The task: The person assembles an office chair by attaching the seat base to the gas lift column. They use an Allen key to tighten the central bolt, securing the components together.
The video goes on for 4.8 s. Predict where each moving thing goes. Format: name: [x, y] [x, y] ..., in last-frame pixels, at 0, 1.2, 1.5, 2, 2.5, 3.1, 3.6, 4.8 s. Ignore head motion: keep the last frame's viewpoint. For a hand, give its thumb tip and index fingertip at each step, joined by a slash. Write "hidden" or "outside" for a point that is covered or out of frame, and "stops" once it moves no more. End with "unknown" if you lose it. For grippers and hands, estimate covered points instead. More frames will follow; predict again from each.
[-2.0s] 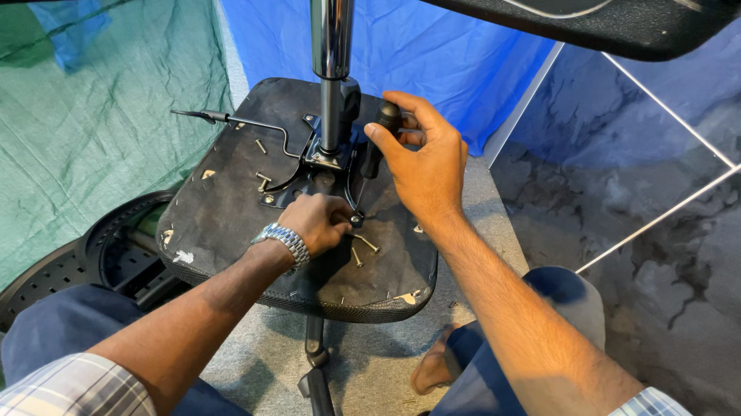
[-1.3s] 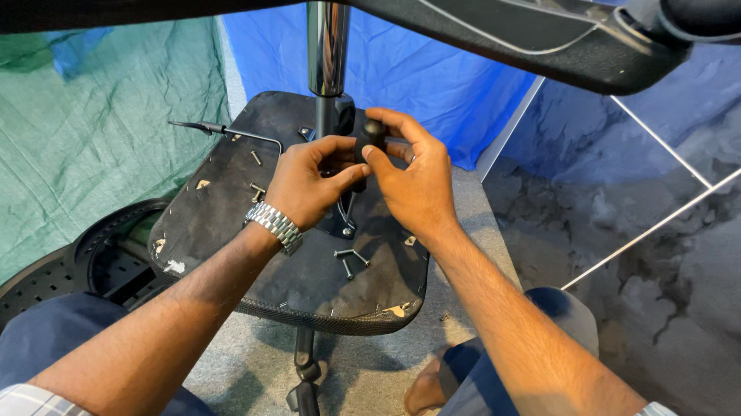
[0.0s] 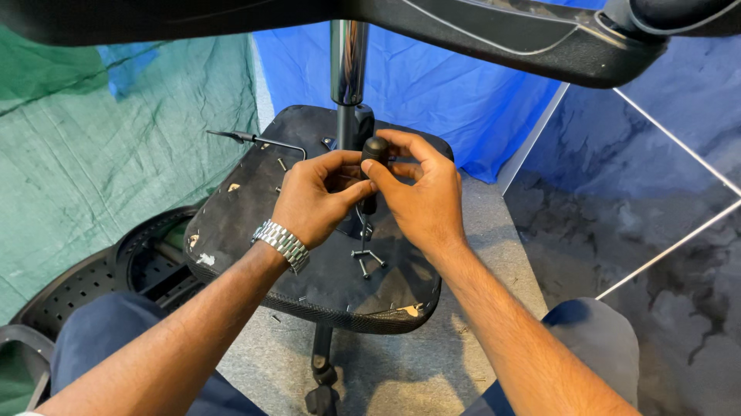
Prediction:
left hand: [370, 184]/[369, 160] [371, 186]/[377, 156] [372, 186]/[374, 156] [372, 184]/[375, 152] [362, 190]/[366, 164] [368, 190]/[369, 164] [367, 196]/[359, 174] [371, 191]/[373, 166]
right hand: [367, 165]/[379, 134] [370, 173]/[384, 145] [369, 173]/[381, 143] [367, 170]/[379, 141] [360, 172]/[373, 151] [366, 178]/[371, 152] [356, 181]/[365, 156] [364, 173]/[373, 155]

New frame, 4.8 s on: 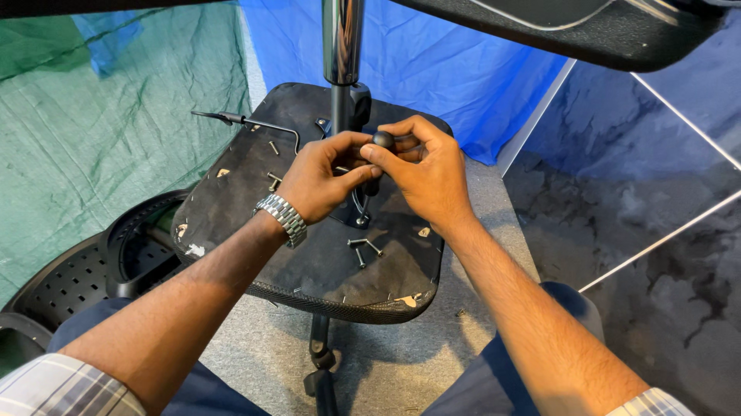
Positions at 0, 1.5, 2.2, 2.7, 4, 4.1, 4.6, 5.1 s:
left hand: [375, 170]/[377, 144] [374, 161]/[378, 135] [373, 160]/[377, 133] [373, 159]/[372, 117] [374, 153]/[372, 124] [375, 153]/[368, 116] [378, 157]/[378, 130] [376, 161]/[377, 130]
right hand: [368, 150]/[378, 132] [367, 142]/[375, 117] [370, 143]/[368, 110] [370, 139]/[381, 121] [366, 139]/[388, 124] [369, 140]/[386, 123] [368, 139]/[382, 124] [378, 139]/[376, 117]

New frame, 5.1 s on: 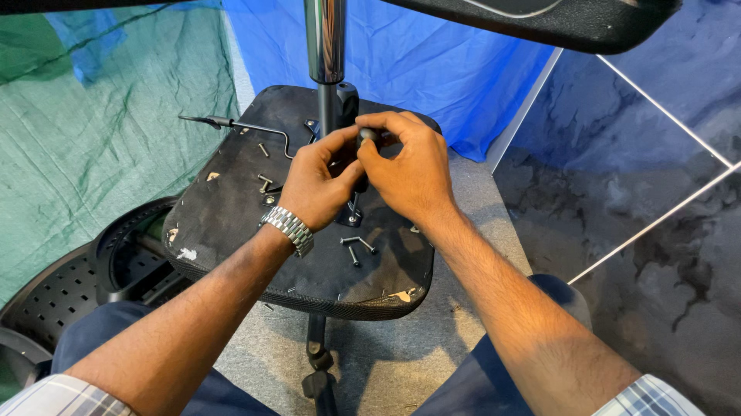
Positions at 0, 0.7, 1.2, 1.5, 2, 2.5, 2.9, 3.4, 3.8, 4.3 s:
right hand: [364, 140]/[362, 118] [364, 139]/[366, 115] [364, 141]/[370, 113] [357, 138]/[387, 102] [365, 132]/[370, 112] [362, 134]/[377, 121] [370, 137]/[372, 106] [366, 135]/[372, 120] [360, 140]/[375, 101] [368, 136]/[369, 119]

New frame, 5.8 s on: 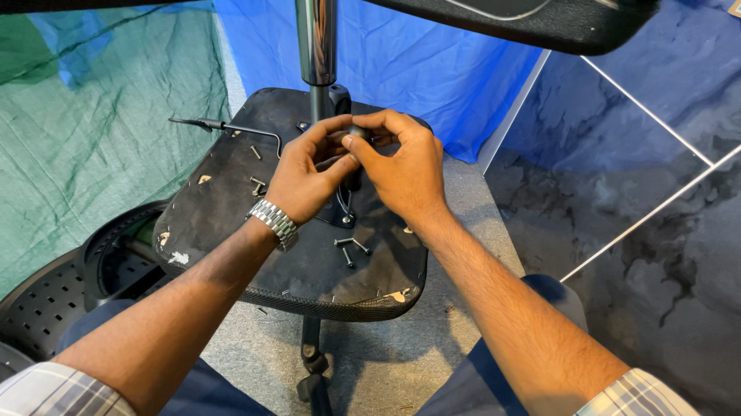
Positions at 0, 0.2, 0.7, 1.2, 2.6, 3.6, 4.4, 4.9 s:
right hand: [350, 138]/[356, 120] [357, 141]/[358, 117] [351, 141]/[358, 118] [345, 144]/[370, 115] [352, 128]/[366, 111] [357, 135]/[354, 107] [352, 133]/[352, 111] [346, 136]/[353, 115]

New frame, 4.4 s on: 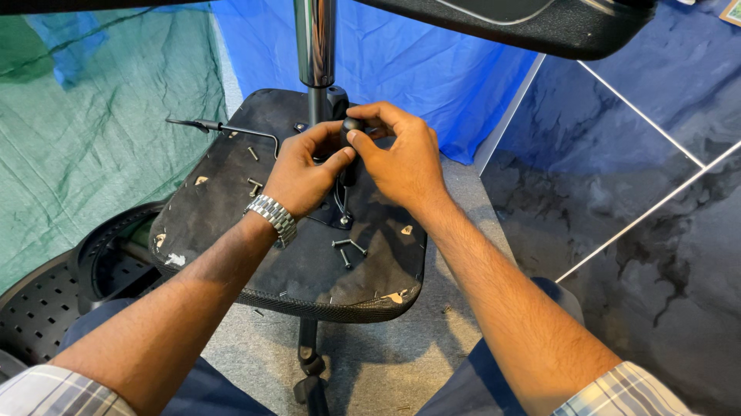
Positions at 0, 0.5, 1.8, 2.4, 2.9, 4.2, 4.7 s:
right hand: [350, 133]/[350, 111] [344, 136]/[351, 115] [344, 133]/[355, 112] [344, 133]/[364, 104] [339, 138]/[367, 84] [347, 131]/[364, 116] [345, 135]/[359, 103]

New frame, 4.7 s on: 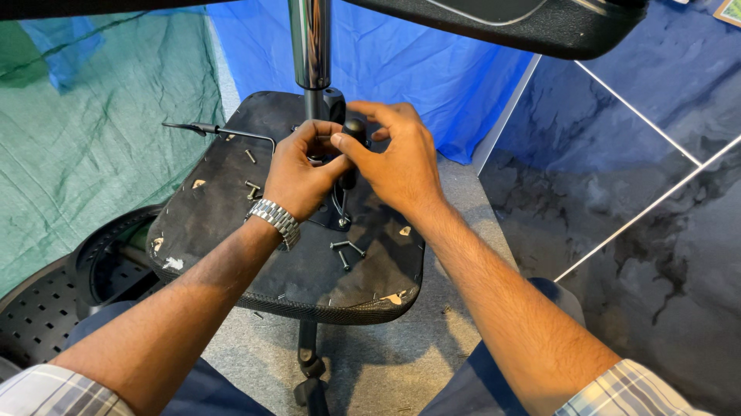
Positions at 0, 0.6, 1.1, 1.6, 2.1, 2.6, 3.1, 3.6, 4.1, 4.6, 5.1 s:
left hand: [352, 150]/[342, 135] [353, 150]/[343, 133] [355, 153]/[353, 135] [359, 157]/[352, 130] [359, 156]/[355, 134] [358, 152]/[341, 107] [357, 152]/[348, 134] [358, 149]/[357, 123] [356, 147]/[356, 119] [360, 151]/[353, 131] [356, 151]/[356, 132]
right hand: [341, 138]/[354, 106] [342, 138]/[359, 111] [351, 136]/[349, 109] [348, 133]/[359, 114] [352, 130]/[355, 94] [351, 136]/[359, 108] [343, 137]/[359, 112] [346, 138]/[365, 104] [359, 134]/[364, 107] [349, 133]/[365, 113] [349, 134]/[369, 105]

